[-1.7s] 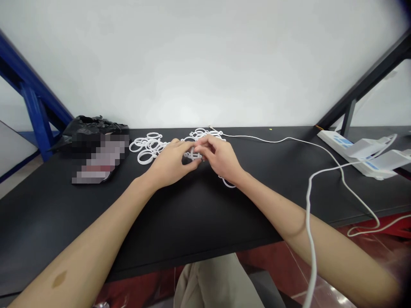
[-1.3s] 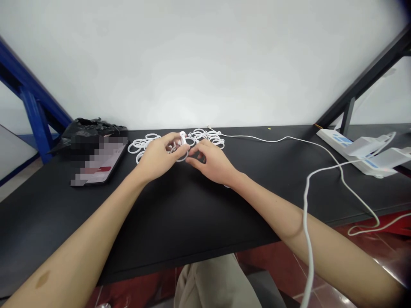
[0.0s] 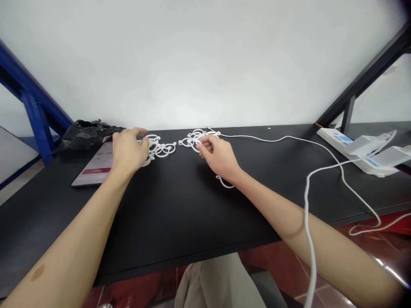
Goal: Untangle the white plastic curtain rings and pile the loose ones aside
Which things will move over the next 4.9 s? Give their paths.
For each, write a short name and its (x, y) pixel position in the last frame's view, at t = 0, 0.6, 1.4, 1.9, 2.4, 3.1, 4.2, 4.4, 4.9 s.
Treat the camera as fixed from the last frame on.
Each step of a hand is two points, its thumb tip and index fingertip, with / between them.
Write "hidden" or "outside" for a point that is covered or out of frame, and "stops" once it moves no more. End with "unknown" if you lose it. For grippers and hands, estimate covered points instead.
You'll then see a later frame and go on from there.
white plastic curtain ring: (198, 145) (190, 146) (190, 155) (191, 160) hidden hidden hidden hidden hidden
white plastic curtain ring: hidden hidden hidden hidden hidden hidden (213, 156) (210, 162) (207, 163)
left hand: (151, 137)/(149, 134) (196, 152)/(196, 142) (200, 165)/(192, 165) (201, 164)/(193, 163) (165, 148)/(159, 141) (196, 157)/(192, 148) (184, 151)/(183, 141) (197, 159)/(197, 153) (208, 166)/(218, 153)
right hand: (198, 146)/(199, 146) (192, 145)/(191, 150) (186, 156)/(191, 161) (191, 152)/(192, 158) (187, 150)/(186, 145) (193, 152)/(194, 151) (210, 160)/(214, 160) (206, 155)/(205, 157) (204, 159)/(200, 162)

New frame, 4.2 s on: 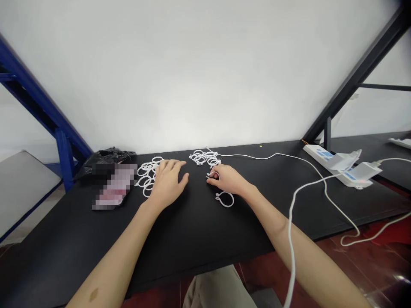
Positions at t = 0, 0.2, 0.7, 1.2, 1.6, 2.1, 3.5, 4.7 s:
white plastic curtain ring: (212, 175) (209, 181) (207, 183) (205, 182) (196, 172) (198, 180) hidden hidden
white plastic curtain ring: (226, 199) (226, 199) (226, 199) (226, 199) (226, 199) (226, 199) (197, 181) hidden
left hand: (187, 173)/(186, 163) (198, 179)/(197, 173) (207, 186)/(216, 175) (210, 190)/(214, 172) (201, 178)/(200, 165) (204, 183)/(201, 178) (201, 184)/(200, 182) (189, 174)/(188, 164)
right hand: (209, 179)/(212, 178) (206, 175)/(204, 177) (204, 179)/(200, 182) (199, 179)/(198, 183) (207, 166)/(199, 159) (198, 173)/(200, 177) (197, 175)/(197, 175) (211, 168)/(210, 168)

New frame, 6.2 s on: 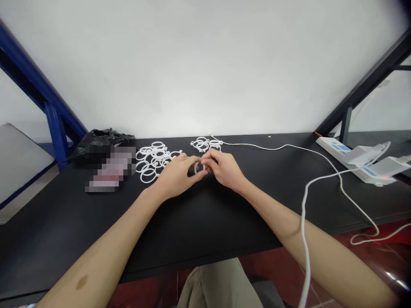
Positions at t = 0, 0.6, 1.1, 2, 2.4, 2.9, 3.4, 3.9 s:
white plastic curtain ring: hidden (214, 154) (198, 160) (201, 165) (202, 163) (205, 159) (194, 158) hidden
white plastic curtain ring: hidden hidden (193, 162) (192, 167) (192, 164) (190, 164) (197, 174) (199, 167)
left hand: (205, 172)/(202, 166) (162, 154)/(156, 149) (197, 166)/(194, 148) (199, 172)/(199, 154) (194, 167)/(194, 171) (194, 163)/(193, 167) (198, 162)/(196, 149) (158, 153)/(152, 149)
right hand: (203, 160)/(202, 165) (213, 160)/(213, 157) (201, 162)/(201, 153) (202, 159)/(199, 162) (203, 157)/(200, 160) (209, 153)/(205, 157) (202, 156)/(199, 148) (200, 173)/(200, 167)

